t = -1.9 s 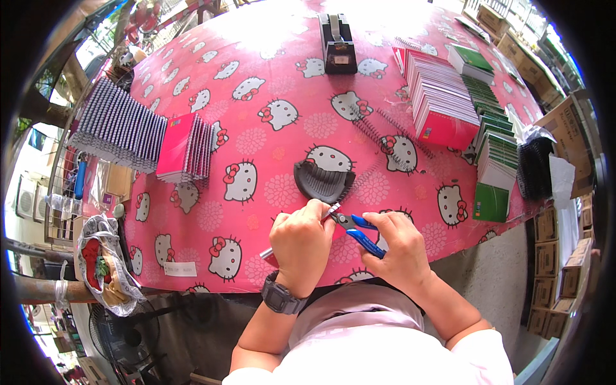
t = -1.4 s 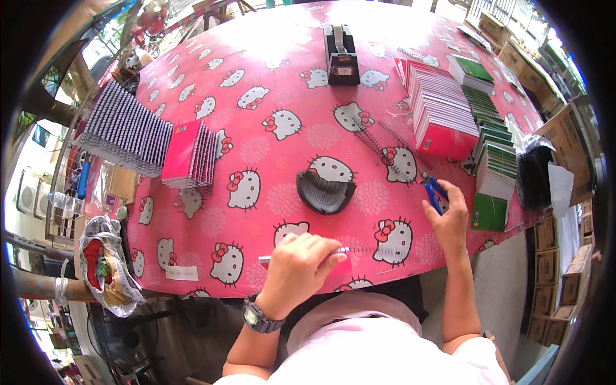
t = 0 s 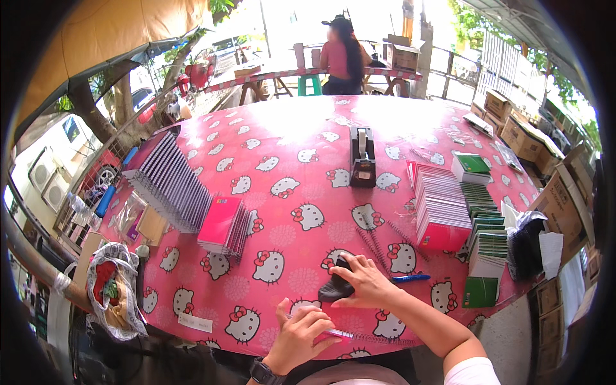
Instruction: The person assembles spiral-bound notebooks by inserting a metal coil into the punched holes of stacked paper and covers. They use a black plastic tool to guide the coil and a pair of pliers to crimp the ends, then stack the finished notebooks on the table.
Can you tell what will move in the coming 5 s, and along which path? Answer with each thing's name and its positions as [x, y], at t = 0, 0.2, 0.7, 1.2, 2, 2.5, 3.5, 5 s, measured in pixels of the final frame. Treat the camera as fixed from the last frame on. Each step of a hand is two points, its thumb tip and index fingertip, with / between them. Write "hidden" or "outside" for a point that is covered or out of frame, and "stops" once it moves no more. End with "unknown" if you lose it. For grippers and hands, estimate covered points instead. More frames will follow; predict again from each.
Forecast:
black curved plastic tool: [339, 282] [358, 307] [362, 327] [355, 309] [335, 302] [362, 274] [362, 269] [358, 270]
pink notebook: [322, 330] [315, 332] [315, 330] [313, 327] [301, 305] [306, 307] [304, 305] [305, 317]
metal spiral coil: [380, 340] [373, 339] [355, 337] [355, 336] [316, 302] [354, 308] [347, 302] [347, 319]
left hand: [338, 337]/[330, 329] [334, 339]/[325, 331] [333, 337]/[326, 318] [331, 333]/[325, 317] [312, 311]/[312, 295] [318, 310]/[314, 303] [313, 308]/[307, 299] [316, 321]/[310, 313]
right hand: [334, 306]/[334, 268] [364, 325]/[348, 305] [360, 339]/[346, 321] [365, 326]/[347, 304] [341, 329]/[325, 307] [362, 302]/[360, 258] [355, 303]/[356, 296] [356, 292]/[359, 257]

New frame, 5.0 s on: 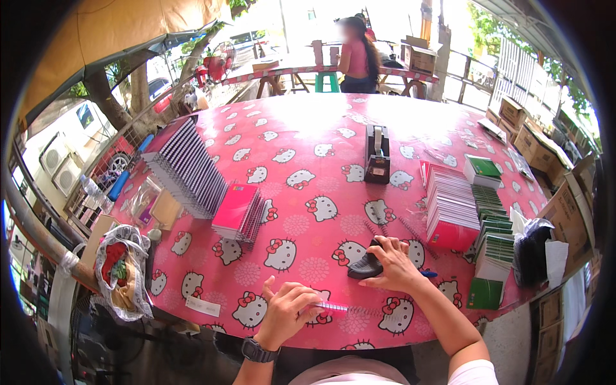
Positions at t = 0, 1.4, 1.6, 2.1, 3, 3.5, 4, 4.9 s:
black curved plastic tool: [368, 264] [329, 289] [327, 285] [341, 266] [335, 255] stops
pink notebook: [313, 305] [317, 302] [320, 298] [327, 295] [328, 297] [327, 294] [317, 290] [266, 270]
metal spiral coil: [354, 310] [338, 308] [339, 299] [340, 291] [332, 279] [328, 279] [320, 281] [263, 256]
left hand: [323, 311]/[318, 302] [293, 291]/[287, 275] [294, 290]/[290, 273] [297, 287]/[297, 270] [315, 283]/[312, 275] [315, 285]/[311, 277] [309, 285]/[305, 277] [264, 256]/[255, 253]
right hand: [364, 285]/[369, 251] [335, 297]/[325, 286] [328, 294]/[322, 279] [333, 281]/[335, 251] [321, 288]/[321, 269] [316, 289]/[319, 275] [304, 292]/[316, 276] [262, 256]/[260, 249]

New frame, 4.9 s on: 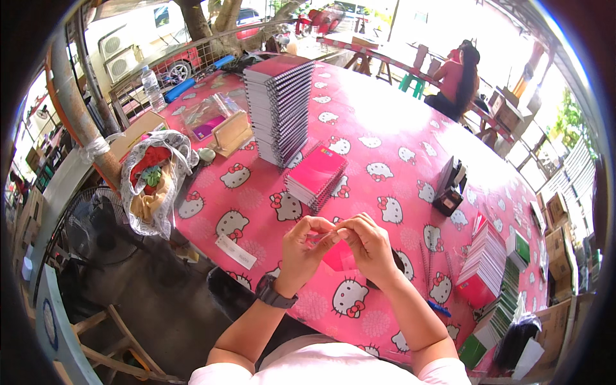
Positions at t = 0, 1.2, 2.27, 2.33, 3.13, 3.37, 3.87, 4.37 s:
pink notebook: [337, 250] [319, 166] [314, 172] [314, 171] [315, 160] [316, 156] [317, 150] [317, 150]
metal spiral coil: [337, 234] [332, 173] [329, 179] [329, 178] [329, 169] [327, 165] [330, 158] [330, 158]
short stack of pink spiral notebooks: [317, 179] [318, 179] [312, 184] [312, 184] [313, 173] [314, 168] [316, 161] [316, 161]
left hand: [339, 235]/[330, 227] [280, 161]/[295, 160] [270, 167]/[293, 168] [270, 167]/[293, 172] [285, 160]/[289, 157] [286, 153]/[293, 154] [271, 152]/[280, 155] [260, 162]/[256, 152]
right hand: [339, 235]/[340, 228] [351, 151]/[341, 160] [347, 156]/[335, 164] [349, 156]/[335, 163] [334, 152]/[334, 154] [333, 147]/[333, 148] [384, 177]/[384, 170] [478, 285]/[485, 278]

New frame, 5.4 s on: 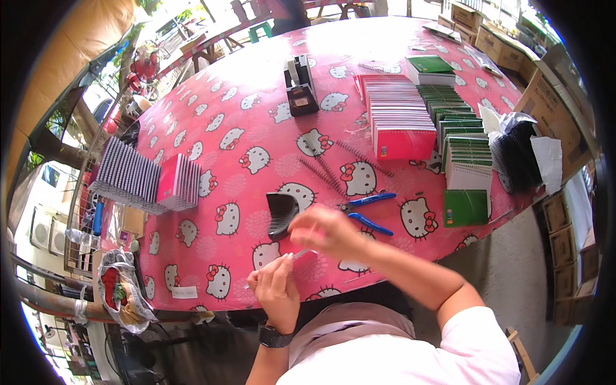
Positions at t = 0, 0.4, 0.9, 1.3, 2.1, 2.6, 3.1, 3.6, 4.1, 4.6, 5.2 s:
black curved plastic tool: [281, 214] [281, 214] [281, 214] [281, 214] [285, 217] [304, 260] [292, 260] [275, 246] [259, 239] [270, 213] [261, 211]
pink notebook: [287, 263] [275, 270] [265, 259] [264, 261] [272, 273] [275, 274] [269, 273] [263, 263] [265, 260] [278, 259] [266, 258]
metal spiral coil: [364, 158] [352, 156] [320, 241] [314, 246] [332, 263] [329, 268] [322, 272] [306, 267] [295, 260] [284, 256] [269, 246]
left hand: [288, 271]/[291, 257] [291, 267]/[291, 260] [288, 257]/[287, 247] [294, 261]/[288, 248] [309, 268]/[300, 261] [295, 275]/[284, 268] [293, 277]/[264, 249] [277, 267]/[252, 250] [274, 261]/[248, 238] [271, 258]/[252, 236] [262, 255]/[256, 245]
right hand: [294, 239]/[295, 230] [344, 166]/[340, 153] [317, 249]/[305, 241] [317, 250]/[297, 235] [295, 238]/[282, 209] [311, 259]/[302, 250] [304, 267]/[297, 255] [293, 260]/[288, 248] [273, 243]/[273, 237] [277, 230]/[275, 199] [264, 256]/[258, 241]

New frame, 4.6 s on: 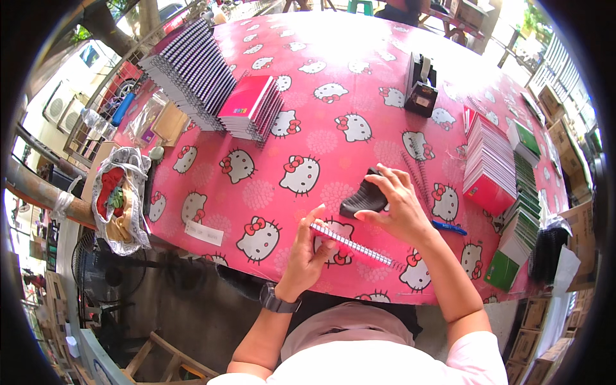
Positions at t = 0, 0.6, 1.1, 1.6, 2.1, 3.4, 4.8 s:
pink notebook: [351, 248] [353, 249] [352, 248] [250, 115] [247, 102] [245, 95] [245, 95]
metal spiral coil: [358, 247] [361, 236] [350, 233] [263, 94] [261, 103] [261, 97] [261, 97]
pink notebook: [489, 194] [489, 194] [489, 194] [489, 194] [489, 194] [343, 241] [332, 241]
metal spiral coil: [424, 179] [424, 179] [424, 179] [424, 179] [424, 179] [424, 179] [396, 234]
left hand: [335, 241]/[324, 209] [338, 237]/[336, 223] [345, 235]/[335, 229] [231, 63]/[233, 61] [274, 93]/[249, 71] [345, 252]/[345, 221] [343, 249]/[354, 236]
right hand: [355, 215]/[367, 182] [350, 243]/[351, 223] [346, 236]/[352, 225] [376, 206]/[381, 183] [370, 206]/[372, 191] [373, 243]/[379, 235] [392, 239]/[387, 228]

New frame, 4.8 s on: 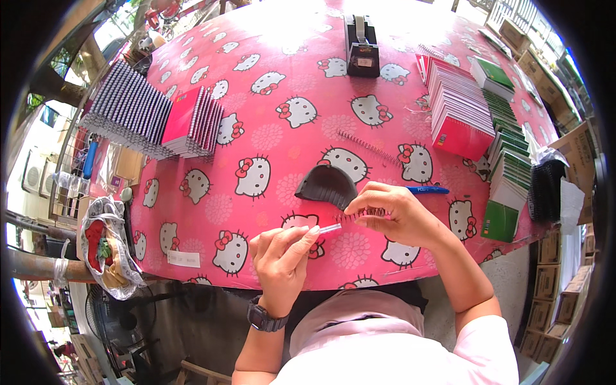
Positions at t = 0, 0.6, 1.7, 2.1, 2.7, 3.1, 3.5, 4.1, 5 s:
black curved plastic tool: [327, 187] [327, 187] [318, 195] [332, 207] [326, 242] [320, 233] [313, 217] [298, 223] [311, 181]
pink notebook: [303, 235] [304, 237] [298, 248] [300, 246] [292, 252] [286, 247] [296, 244] [317, 250] [313, 251]
metal spiral coil: [364, 214] [361, 221] [372, 248] [369, 244] [364, 249] [347, 241] [336, 247] [324, 241] [297, 229]
left hand: [311, 243]/[316, 229] [318, 241]/[313, 224] [345, 254]/[333, 243] [322, 254]/[308, 244] [314, 254]/[292, 229] [297, 247]/[249, 218] [278, 240]/[265, 232] [273, 241]/[264, 230] [296, 236]/[283, 229]
right hand: [360, 221]/[350, 211] [358, 227]/[344, 207] [335, 226]/[301, 189] [343, 228]/[323, 203] [338, 246]/[322, 229] [328, 243]/[312, 226] [317, 232]/[306, 219] [307, 238]/[296, 214] [285, 239]/[292, 224]

